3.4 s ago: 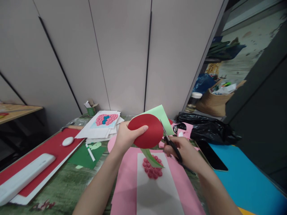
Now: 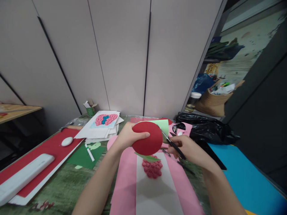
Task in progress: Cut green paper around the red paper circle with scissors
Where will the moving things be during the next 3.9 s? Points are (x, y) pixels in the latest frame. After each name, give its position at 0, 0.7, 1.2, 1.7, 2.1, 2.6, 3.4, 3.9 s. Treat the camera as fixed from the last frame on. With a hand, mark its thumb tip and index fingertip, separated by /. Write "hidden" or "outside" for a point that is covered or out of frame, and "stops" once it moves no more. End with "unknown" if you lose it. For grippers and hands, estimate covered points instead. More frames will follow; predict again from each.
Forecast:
red paper circle: (147, 138) (146, 139) (145, 139) (153, 160) (155, 148) (156, 135) (142, 121) (140, 120)
black-handled scissors: (170, 142) (172, 143) (176, 147) (171, 142) (174, 139) (184, 130) (183, 134) (167, 141)
light green paper: (163, 125) (163, 127) (162, 129) (173, 167) (172, 158) (168, 152) (162, 127) (163, 121)
left hand: (149, 134)/(148, 134) (149, 135)/(147, 135) (147, 135)/(145, 137) (156, 159)/(149, 158) (157, 148)/(154, 147) (157, 136)/(154, 136) (142, 122)/(141, 119) (141, 120)/(139, 117)
right hand: (165, 149)/(172, 154) (167, 148)/(178, 152) (176, 157)/(178, 155) (167, 152)/(169, 150) (168, 146)/(171, 148) (170, 135)/(173, 137) (170, 141)/(174, 145) (161, 147)/(165, 158)

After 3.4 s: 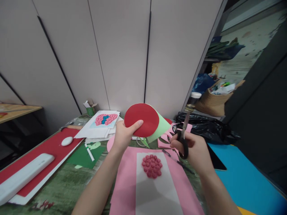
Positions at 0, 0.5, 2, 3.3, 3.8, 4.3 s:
red paper circle: (142, 120) (140, 119) (143, 122) (145, 124) (143, 124) (146, 125)
black-handled scissors: (183, 133) (166, 140) (167, 138) stops
light green paper: (162, 126) (163, 120) (167, 124) (167, 127) stops
left hand: (142, 121)/(141, 119) (140, 120)/(139, 116) (142, 123)/(140, 119) (144, 126)/(143, 123) (143, 126)/(142, 125) (146, 125)/(144, 125)
right hand: (170, 140)/(173, 145) (160, 146)/(165, 157) (162, 144)/(167, 152) (164, 144)/(170, 153) stops

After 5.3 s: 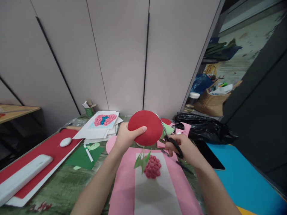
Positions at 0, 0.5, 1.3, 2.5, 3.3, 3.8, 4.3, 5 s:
red paper circle: (145, 128) (145, 127) (143, 128) (143, 131) (142, 130) (129, 117) (127, 116) (135, 120)
black-handled scissors: (168, 138) (167, 137) (167, 138) (168, 139) (170, 135) (159, 147) (162, 141) (166, 134)
light green paper offcut: hidden hidden hidden (147, 162) (146, 163) (134, 175) (157, 163) (192, 146)
left hand: (146, 128)/(144, 128) (145, 127)/(143, 127) (144, 128)/(143, 127) (144, 131)/(142, 128) (143, 130)/(142, 127) (131, 117)/(129, 112) (128, 117)/(126, 113) (136, 121)/(135, 117)
right hand: (164, 144)/(170, 153) (163, 143)/(170, 153) (163, 145)/(170, 154) (162, 146)/(171, 154) (166, 140)/(172, 148) (155, 156)/(156, 148) unknown

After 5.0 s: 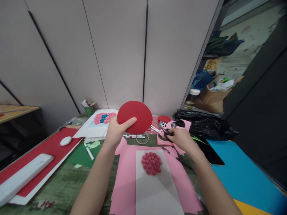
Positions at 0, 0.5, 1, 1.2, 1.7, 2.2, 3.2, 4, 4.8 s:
red paper circle: (135, 118) (149, 132) (155, 129) (162, 125) (164, 168) (166, 170) (167, 170) (168, 170) (157, 148)
black-handled scissors: (166, 131) (167, 129) (171, 127) (182, 123) (175, 158) (177, 160) (179, 160) (179, 160) (180, 137)
light green paper: hidden hidden (134, 129) (137, 131) (118, 153) stops
dark green paper sheet: (84, 155) (84, 155) (84, 155) (84, 155) (84, 155) (83, 159) (80, 158) (67, 150) hidden
left hand: (136, 119)/(135, 115) (149, 134)/(145, 138) (147, 130)/(147, 131) (138, 129)/(138, 129) (103, 144)/(103, 142) (84, 156)/(75, 158) (74, 147)/(70, 149) (62, 138)/(55, 138) (145, 134)/(146, 131)
right hand: (166, 134)/(171, 137) (157, 134)/(159, 130) (162, 129)/(165, 130) (171, 124)/(174, 128) (169, 161)/(175, 164) (171, 164)/(177, 169) (173, 165)/(177, 168) (173, 167)/(176, 168) (168, 147)/(170, 145)

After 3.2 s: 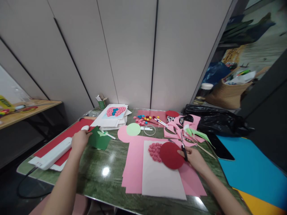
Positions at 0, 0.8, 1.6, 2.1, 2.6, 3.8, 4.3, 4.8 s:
red paper circle: (172, 155) (172, 156) (162, 133) (161, 120) (166, 114) (164, 114) stops
black-handled scissors: (183, 148) (184, 148) (184, 123) (182, 116) (190, 112) (193, 112) (193, 112) (188, 114)
dark green paper sheet: (99, 139) (91, 128) (148, 143) (159, 121) (161, 111) (163, 110) stops
left hand: (93, 132)/(89, 134) (85, 122)/(80, 122) (152, 119)/(153, 117) (151, 105)/(153, 100) (159, 113)/(164, 108) (157, 113)/(162, 109) stops
right hand: (177, 151)/(182, 155) (178, 152)/(181, 155) (172, 131)/(175, 131) (171, 118)/(174, 118) (177, 114)/(180, 114) (178, 115)/(181, 109) (177, 116)/(181, 110) (174, 117)/(177, 114)

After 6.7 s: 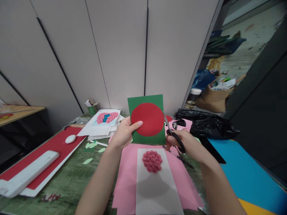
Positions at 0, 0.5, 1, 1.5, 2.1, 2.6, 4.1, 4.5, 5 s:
red paper circle: (148, 119) (148, 120) (147, 120) (146, 119) (149, 123) (148, 124) (148, 127) (148, 128) (149, 132)
black-handled scissors: (170, 131) (169, 131) (169, 130) (168, 131) (169, 130) (170, 132) (172, 134) stops
dark green paper sheet: (147, 119) (148, 120) (147, 120) (146, 119) (149, 123) (149, 125) (149, 127) (149, 128) (150, 132)
left hand: (143, 121)/(145, 113) (144, 122)/(146, 113) (143, 121)/(144, 113) (142, 121)/(144, 114) (144, 125)/(147, 117) (144, 125)/(148, 119) (145, 127)/(149, 122) (145, 128)/(147, 128) (145, 131)/(145, 133)
right hand: (166, 137)/(168, 150) (166, 137)/(169, 150) (164, 136)/(169, 150) (163, 136)/(168, 149) (165, 136)/(167, 147) (166, 137)/(168, 147) (170, 140)/(174, 150) stops

